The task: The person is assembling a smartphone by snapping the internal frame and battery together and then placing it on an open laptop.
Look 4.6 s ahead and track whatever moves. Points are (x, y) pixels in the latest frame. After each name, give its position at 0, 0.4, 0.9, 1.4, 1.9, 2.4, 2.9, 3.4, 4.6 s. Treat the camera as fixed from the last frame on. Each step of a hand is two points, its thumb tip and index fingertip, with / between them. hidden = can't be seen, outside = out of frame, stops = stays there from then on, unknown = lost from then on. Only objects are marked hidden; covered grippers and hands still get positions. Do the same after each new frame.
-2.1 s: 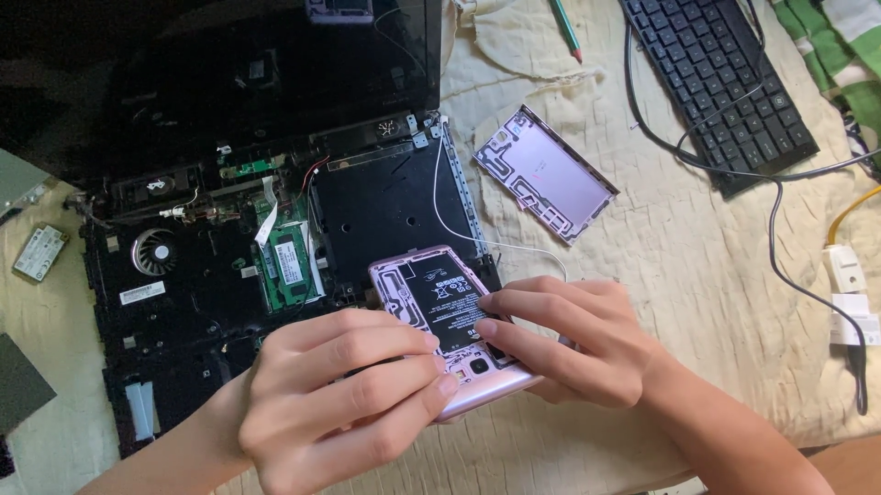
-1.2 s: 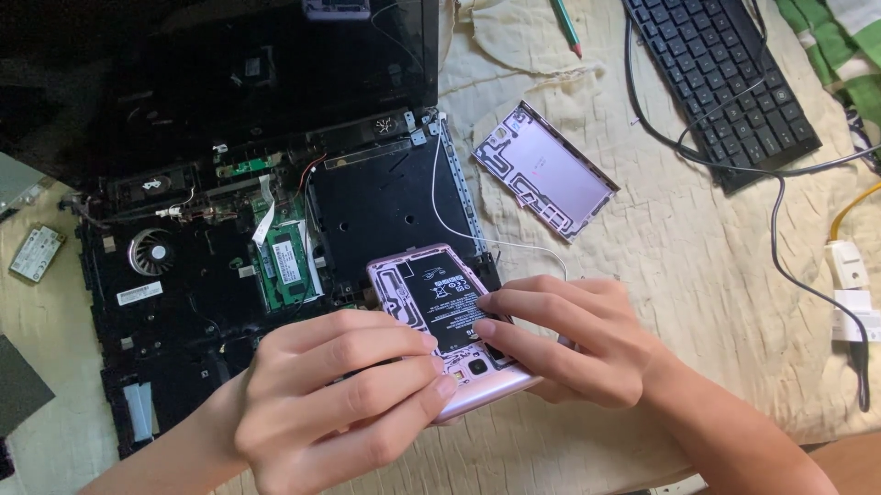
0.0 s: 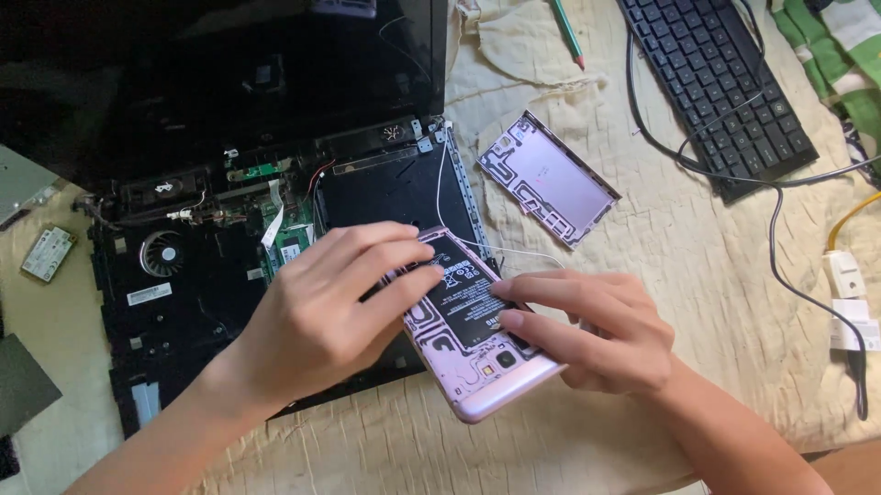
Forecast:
pink smartphone with exposed battery: (468, 319) (483, 299) (440, 289) (438, 296) (462, 303) (456, 276) (457, 249) (428, 262) (416, 253)
small white screwdriver: (574, 319) (615, 329) hidden hidden hidden hidden hidden hidden hidden
left hand: (425, 289)/(431, 272) (390, 251)/(394, 237) (322, 296)/(340, 280) (347, 280)/(357, 299) (350, 273)/(360, 268) (351, 256)/(352, 243) (410, 285)/(395, 229) (411, 301)/(425, 287) (400, 299)/(427, 249)
right hand: (564, 347)/(510, 314) (572, 309)/(540, 284) (532, 296)/(511, 255) (570, 259)/(512, 264) (552, 276)/(539, 249) (578, 237)/(530, 230) (555, 223)/(521, 227) (537, 242)/(494, 245) (458, 292)/(447, 278)

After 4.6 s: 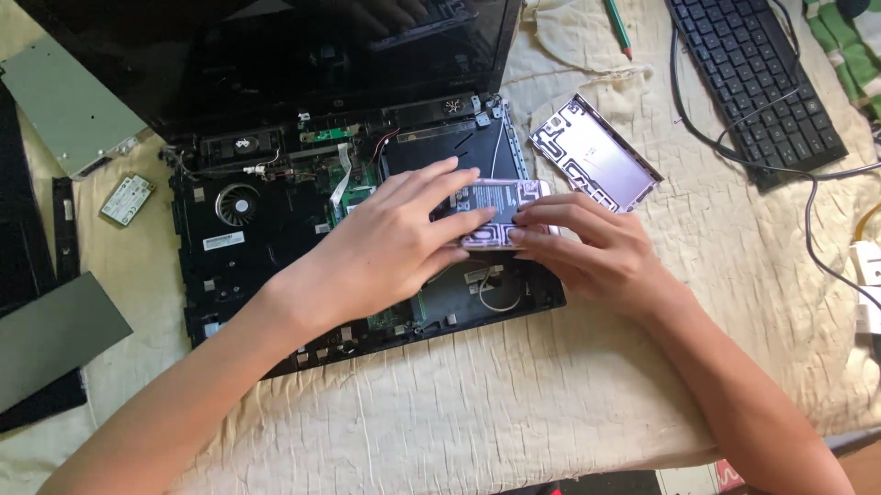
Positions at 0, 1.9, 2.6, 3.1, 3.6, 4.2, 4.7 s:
pink smartphone with exposed battery: (475, 214) (476, 190) (476, 190) (476, 190) (471, 186) (451, 231) (502, 219)
pink phone back cover: (595, 155) (641, 91) (329, 128) (334, 130) (323, 114) (318, 110) (438, 233)
small white screwdriver: hidden (749, 122) (607, 212) (613, 196) (589, 184) (576, 213) (592, 202)
left hand: (459, 255)/(488, 210) (200, 88)/(187, 15) (317, 91)/(393, 77) (250, 41)/(380, 63) (401, 205)/(328, 24) (345, 166)/(339, 75) (489, 284)/(428, 139)
right hand: (517, 249)/(512, 232) (672, 89)/(696, 101) (575, 145)/(569, 159) (594, 126)/(584, 144) (541, 185)/(537, 159) (513, 225)/(512, 185) (539, 189)/(543, 175)

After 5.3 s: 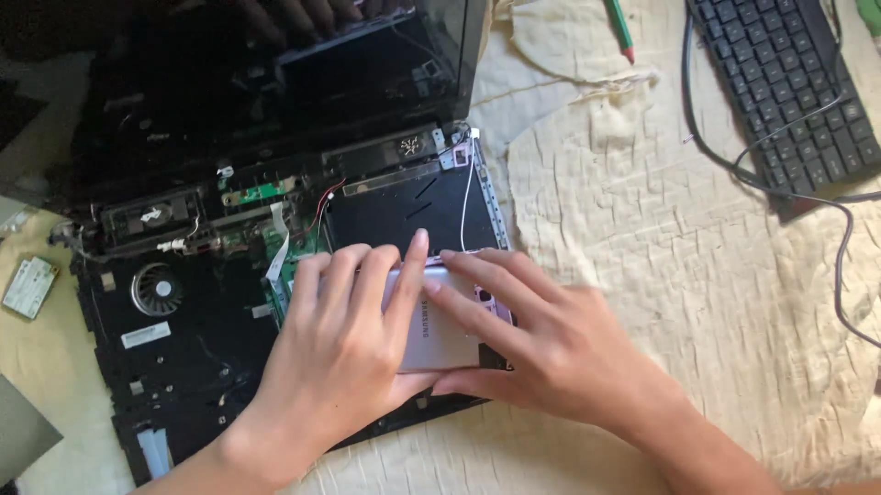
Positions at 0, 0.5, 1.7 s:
pink smartphone with exposed battery: (487, 300) (433, 347) (444, 256)
pink phone back cover: (420, 322) (425, 297) (428, 304)
left hand: (456, 372)/(420, 238) (439, 352)/(442, 269) (440, 344)/(442, 278)
right hand: (427, 382)/(431, 286) (467, 338)/(453, 275) (465, 340)/(454, 277)

